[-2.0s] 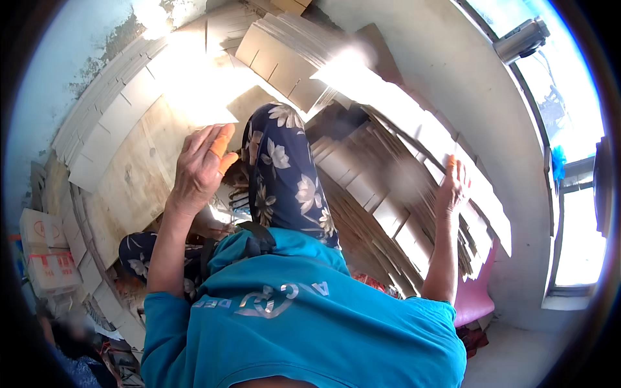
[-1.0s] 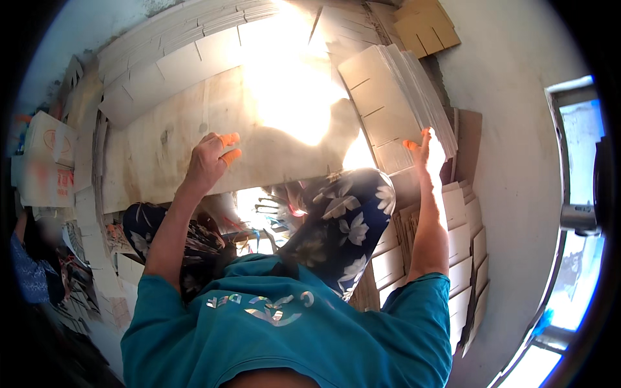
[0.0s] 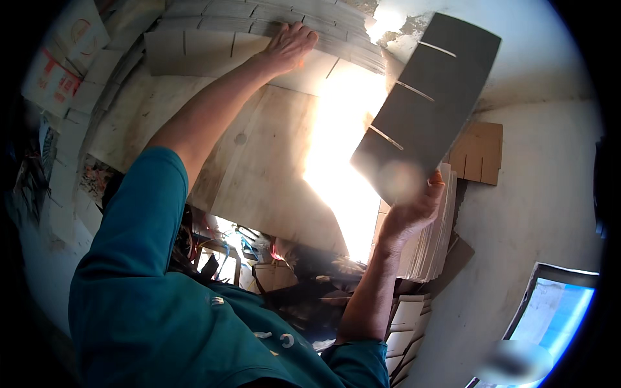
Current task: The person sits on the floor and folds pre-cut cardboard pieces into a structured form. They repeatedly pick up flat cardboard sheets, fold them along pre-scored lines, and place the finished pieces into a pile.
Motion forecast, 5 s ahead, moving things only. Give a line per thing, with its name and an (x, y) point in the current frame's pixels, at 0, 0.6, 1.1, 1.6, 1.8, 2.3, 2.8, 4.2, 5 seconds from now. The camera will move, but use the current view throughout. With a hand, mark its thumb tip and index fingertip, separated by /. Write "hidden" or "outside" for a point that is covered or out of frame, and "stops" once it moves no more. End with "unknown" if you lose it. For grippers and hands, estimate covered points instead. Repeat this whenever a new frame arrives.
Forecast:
short slotted cardboard strip: (432, 107) (408, 86) (405, 89) (392, 94) (370, 96) (389, 90) (388, 86) (376, 108) (366, 108)
long slotted cardboard strip: (254, 56) (244, 88) (241, 104) (254, 126) (244, 135) (269, 153) (267, 152) (266, 166) (261, 161)
long slotted cardboard strip: hidden (259, 60) (259, 60) (259, 60) (259, 60) (240, 52) (247, 67) (270, 114) (267, 122)
long slotted cardboard strip: hidden hidden hidden hidden hidden hidden hidden (273, 62) (254, 54)
left hand: (298, 54)/(310, 40) (315, 100)/(326, 96) (321, 114)/(321, 115) (337, 145)/(342, 143) (332, 157)/(333, 150) (301, 60)/(312, 39) (312, 74)/(315, 69) (322, 60)/(328, 35) (315, 59)/(321, 51)
right hand: (407, 169)/(424, 163) (389, 153)/(415, 138) (390, 154)/(413, 140) (385, 152)/(401, 138) (372, 159)/(384, 145) (364, 155)/(393, 136) (369, 149)/(400, 129) (365, 168)/(391, 141) (361, 164)/(384, 138)

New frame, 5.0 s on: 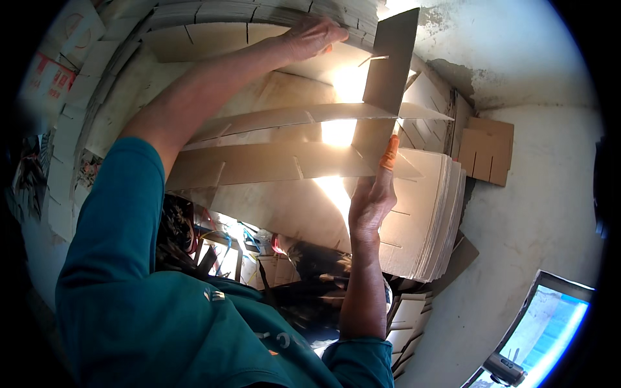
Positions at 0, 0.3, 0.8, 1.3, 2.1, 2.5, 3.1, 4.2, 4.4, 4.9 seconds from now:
short slotted cardboard strip: (382, 107) (381, 111) (374, 124) (342, 150) (345, 161) stops
long slotted cardboard strip: (264, 163) (265, 167) (262, 179) (230, 182) (254, 216) (254, 216) (240, 201) (232, 181) stops
long slotted cardboard strip: (272, 118) (273, 120) (275, 122) (247, 130) (236, 120) stops
long slotted cardboard strip: (260, 41) (261, 45) (267, 58) (231, 90) (251, 100) (251, 100) (251, 100) (227, 73) (230, 74) (235, 73)
short slotted cardboard strip: hidden hidden hidden (411, 221) (410, 204) (436, 214) (350, 158) (327, 141) (314, 153) (291, 148)
left hand: (326, 48)/(332, 40) (336, 51)/(344, 44) (340, 62)/(351, 55) (305, 94)/(313, 82) (232, 166)/(237, 152) (249, 176)/(258, 154) (263, 181)/(267, 170) (254, 75)/(261, 65) (253, 76)/(259, 69) (259, 80)/(271, 65)
right hand: (372, 165)/(398, 138) (370, 166)/(394, 141) (368, 178)/(387, 148) (346, 192)/(356, 166) (407, 242)/(428, 236) (429, 242)/(437, 245) (393, 201)/(401, 167) (357, 188)/(369, 156) (360, 183)/(355, 155) (318, 183)/(319, 174)

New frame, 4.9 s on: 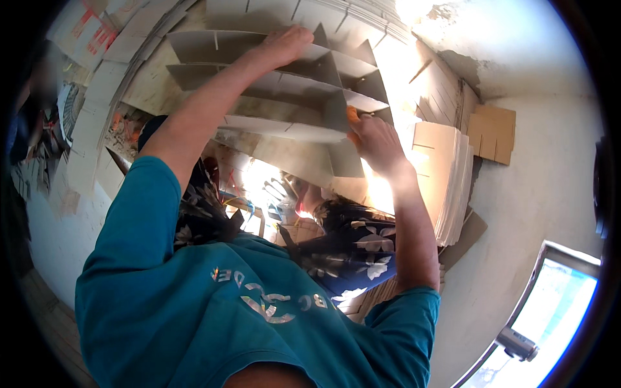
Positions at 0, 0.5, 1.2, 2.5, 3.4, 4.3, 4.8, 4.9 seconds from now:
long slotted cardboard strip: (274, 127) (274, 127) (274, 127) (275, 122) (296, 121) stops
long slotted cardboard strip: (267, 50) (275, 45) (275, 45) (275, 45) (265, 44) (302, 57) stops
short slotted cardboard strip: (432, 179) (429, 175) (498, 150) (287, 81) (286, 74) (289, 90) stops
short slotted cardboard strip: hidden hidden hidden (433, 181) (433, 181) (433, 181) (463, 182) (497, 164)
left hand: (300, 50)/(311, 39) (249, 90)/(259, 61) (247, 120)/(250, 93) (262, 116)/(263, 110) (250, 38)/(264, 31) (239, 43)/(257, 16) (199, 100)/(201, 72) (201, 111)/(201, 80)
right hand: (353, 133)/(353, 126) (431, 205)/(448, 199) (473, 189)/(483, 193) (313, 113)/(314, 77) (304, 124)/(309, 85) (437, 195)/(454, 190) (457, 206)/(457, 211) (471, 198)/(480, 198)

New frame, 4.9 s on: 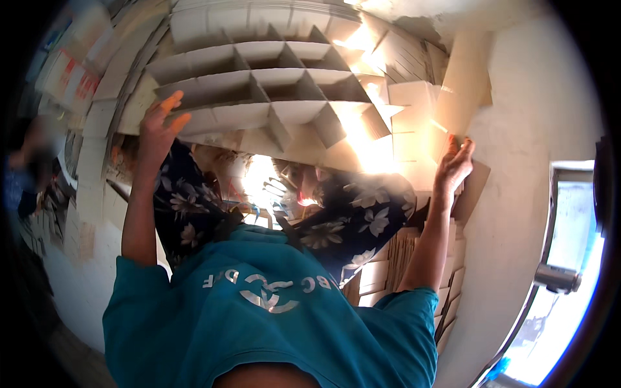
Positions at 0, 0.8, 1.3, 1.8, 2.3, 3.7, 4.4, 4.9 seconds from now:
short slotted cardboard strip: (351, 85) (351, 85) (351, 85) (337, 63) (346, 105) hidden hidden hidden
long slotted cardboard strip: (278, 113) (224, 123) (256, 120) (258, 112) (264, 81) hidden hidden hidden
long slotted cardboard strip: (252, 54) (252, 54) (252, 54) (209, 56) (261, 73) hidden hidden hidden
short slotted cardboard strip: (257, 91) (257, 91) (257, 91) (258, 85) (252, 77) hidden hidden hidden
short slotted cardboard strip: (462, 87) (204, 68) (200, 81) (205, 103) (198, 62) hidden hidden hidden
short slotted cardboard strip: hidden hidden hidden hidden (411, 133) (411, 133) (430, 136) (459, 108)
left hand: (185, 118)/(180, 92) (200, 121)/(201, 114) (204, 118)/(203, 109) (212, 122)/(205, 82) (219, 80)/(229, 61) (272, 99)/(280, 82) (299, 27)/(304, 9) (304, 17)/(312, 7)
right hand: (456, 136)/(465, 135) (245, 93)/(240, 56) (229, 99)/(216, 75) (267, 60)/(282, 33) (270, 100)/(280, 78) (443, 196)/(458, 192) (436, 171)/(446, 185) (462, 159)/(465, 161)

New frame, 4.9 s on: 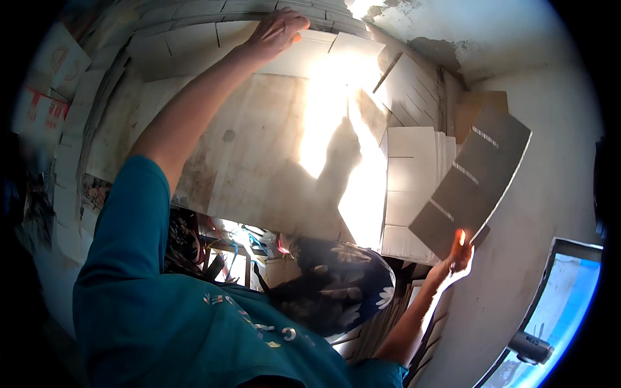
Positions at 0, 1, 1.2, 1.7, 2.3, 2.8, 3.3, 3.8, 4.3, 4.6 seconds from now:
short slotted cardboard strip: (473, 182) (340, 69) (336, 75) (366, 62) (372, 56) (370, 62) (361, 82) (368, 78) (361, 80) (368, 85)
long slotted cardboard strip: (247, 47) (230, 142) (229, 131) (263, 120) (267, 136) (276, 171) (283, 183) (287, 186) (286, 188) (288, 193)
long slotted cardboard strip: hidden (237, 56) (237, 56) (243, 49) (240, 59) (236, 80) (246, 104) (274, 134) (270, 136) (274, 139)
left hand: (295, 36)/(306, 24) (324, 143)/(327, 138) (323, 144)/(327, 139) (297, 53)/(306, 30) (302, 56)/(308, 50) (310, 69)/(322, 64) (333, 95)/(335, 88) (293, 41)/(302, 22) (303, 39)/(307, 33) (317, 45)/(323, 37)
right hand: (461, 237)/(464, 236) (363, 154)/(392, 122) (366, 144)/(397, 111) (373, 136)/(384, 115) (386, 136)/(396, 100) (384, 136)/(400, 103) (376, 143)/(388, 110) (379, 146)/(392, 118) (378, 145)/(390, 116) (384, 153)/(394, 123)

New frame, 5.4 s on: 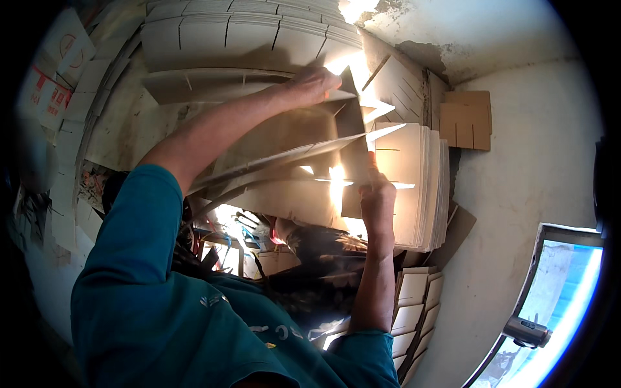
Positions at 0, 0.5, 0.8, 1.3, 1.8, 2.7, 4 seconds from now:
short slotted cardboard strip: (353, 124) (359, 131) (365, 134) (360, 152) stops
long slotted cardboard strip: (272, 177) (274, 195) (272, 177) (280, 177) (280, 177) (267, 175) (250, 172)
long slotted cardboard strip: (281, 158) (282, 155) (274, 132) (279, 128) (274, 129) (249, 125) (251, 116)
long slotted cardboard strip: (252, 85) (265, 89) (266, 89) (256, 83) (256, 83) (256, 83) (236, 68)
short slotted cardboard strip: hidden (401, 176) (401, 176) (396, 171) (461, 153) (352, 121) (329, 125)
left hand: (323, 90)/(325, 88) (251, 215)/(246, 187) (230, 175)/(233, 166) (223, 184)/(233, 160) (226, 181)/(231, 160) (248, 169)/(239, 156) (276, 74)/(283, 57)
right hand: (371, 184)/(372, 155) (378, 178)/(373, 156) (375, 172)/(375, 152) (404, 214)/(428, 207) (456, 206)/(467, 198) (379, 172)/(385, 141) (351, 181)/(353, 141)

